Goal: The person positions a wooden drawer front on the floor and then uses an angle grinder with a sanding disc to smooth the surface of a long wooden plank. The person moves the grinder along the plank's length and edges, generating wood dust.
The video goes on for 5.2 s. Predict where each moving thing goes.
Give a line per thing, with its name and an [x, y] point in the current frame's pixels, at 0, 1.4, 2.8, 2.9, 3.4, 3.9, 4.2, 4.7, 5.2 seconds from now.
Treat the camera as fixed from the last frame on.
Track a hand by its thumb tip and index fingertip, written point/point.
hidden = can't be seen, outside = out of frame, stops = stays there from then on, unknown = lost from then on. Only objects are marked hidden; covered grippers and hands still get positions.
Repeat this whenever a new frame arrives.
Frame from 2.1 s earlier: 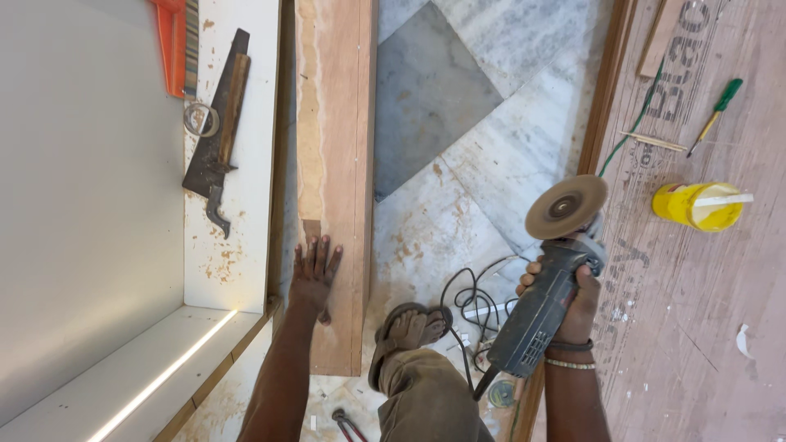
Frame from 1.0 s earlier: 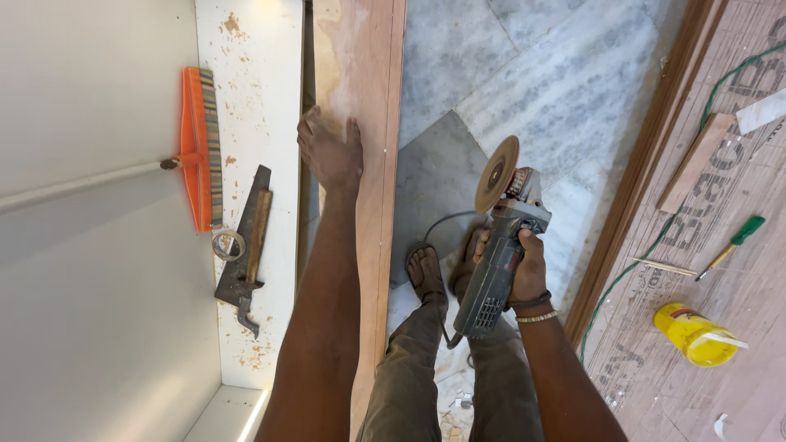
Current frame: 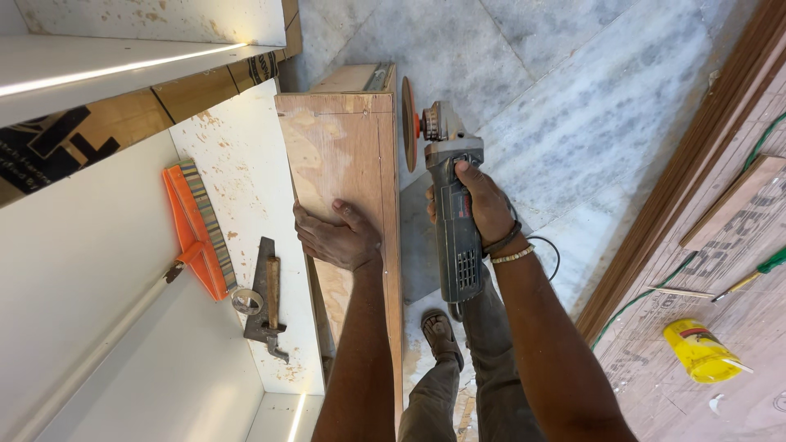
angle grinder with orange sanding disc: [452, 203] [442, 212] [442, 230] [444, 236] [439, 276] [449, 216] [445, 223] [447, 263] [448, 282]
right hand: [465, 161]/[437, 174] [450, 169]/[425, 191] [445, 180]/[422, 204] [446, 187]/[423, 207] [438, 240]/[423, 259] [457, 168]/[430, 190] [451, 169]/[426, 192] [451, 219]/[431, 238] [451, 243]/[431, 258]

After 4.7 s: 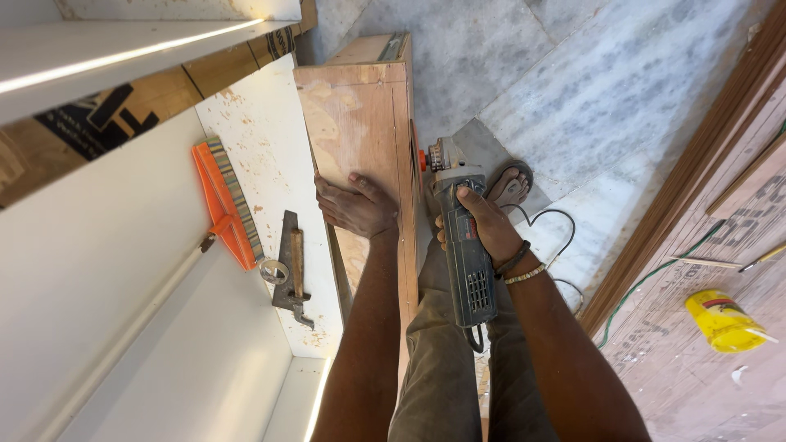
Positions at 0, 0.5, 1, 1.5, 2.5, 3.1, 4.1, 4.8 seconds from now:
angle grinder with orange sanding disc: [461, 231] [461, 250] [462, 265] [459, 281] [455, 325] [455, 336] [452, 364] [450, 386]
left hand: [349, 170]/[314, 176] [351, 169]/[314, 174] [354, 169]/[315, 171] [353, 166]/[314, 168] [373, 168]/[343, 168] [386, 275]/[351, 264] [390, 268]/[352, 255] [397, 296]/[355, 275]
right hand: [464, 188]/[445, 208] [464, 211]/[446, 227] [464, 229]/[448, 243] [462, 244]/[445, 259] [459, 296]/[444, 305] [459, 311]/[444, 322] [457, 342]/[444, 351] [453, 368]/[442, 371]

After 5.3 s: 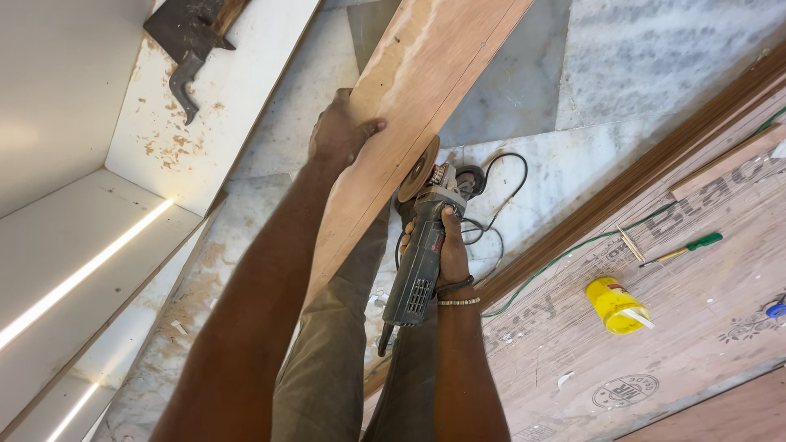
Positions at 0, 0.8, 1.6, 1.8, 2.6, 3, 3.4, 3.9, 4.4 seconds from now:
angle grinder with orange sanding disc: [427, 239] [417, 294] [417, 309] [395, 332] [334, 336] [323, 338] [308, 322] [370, 297] [368, 293]
left hand: [385, 126]/[354, 98] [343, 174]/[290, 133] [422, 378]/[399, 341] [399, 402]/[388, 362] [375, 392]/[374, 362] [362, 387]/[361, 360] [360, 370]/[360, 346] [409, 355]/[406, 326] [432, 330]/[425, 305]
right hand: [452, 207]/[419, 221] [441, 269]/[407, 278] [427, 298]/[413, 298] [395, 332]/[388, 323] [309, 366]/[332, 346] [297, 365]/[320, 349] [280, 359]/[303, 341] [338, 325]/[361, 313] [356, 326]/[380, 299]

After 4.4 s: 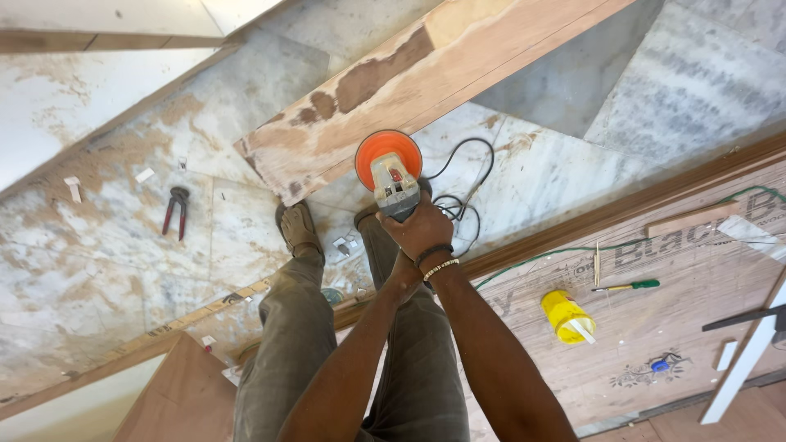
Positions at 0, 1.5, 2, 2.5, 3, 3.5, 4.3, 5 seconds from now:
angle grinder with orange sanding disc: [397, 194] [524, 119] [653, 61] [639, 52] outside outside outside outside
left hand: [445, 257]/[441, 234] [564, 190]/[552, 175] [647, 164]/[625, 147] [667, 131]/[639, 120] [773, 95]/[737, 77] [764, 108]/[742, 97] outside outside
right hand: [381, 216]/[415, 200] [533, 128]/[556, 119] [657, 55]/[667, 68] [672, 54]/[698, 45] outside outside outside outside

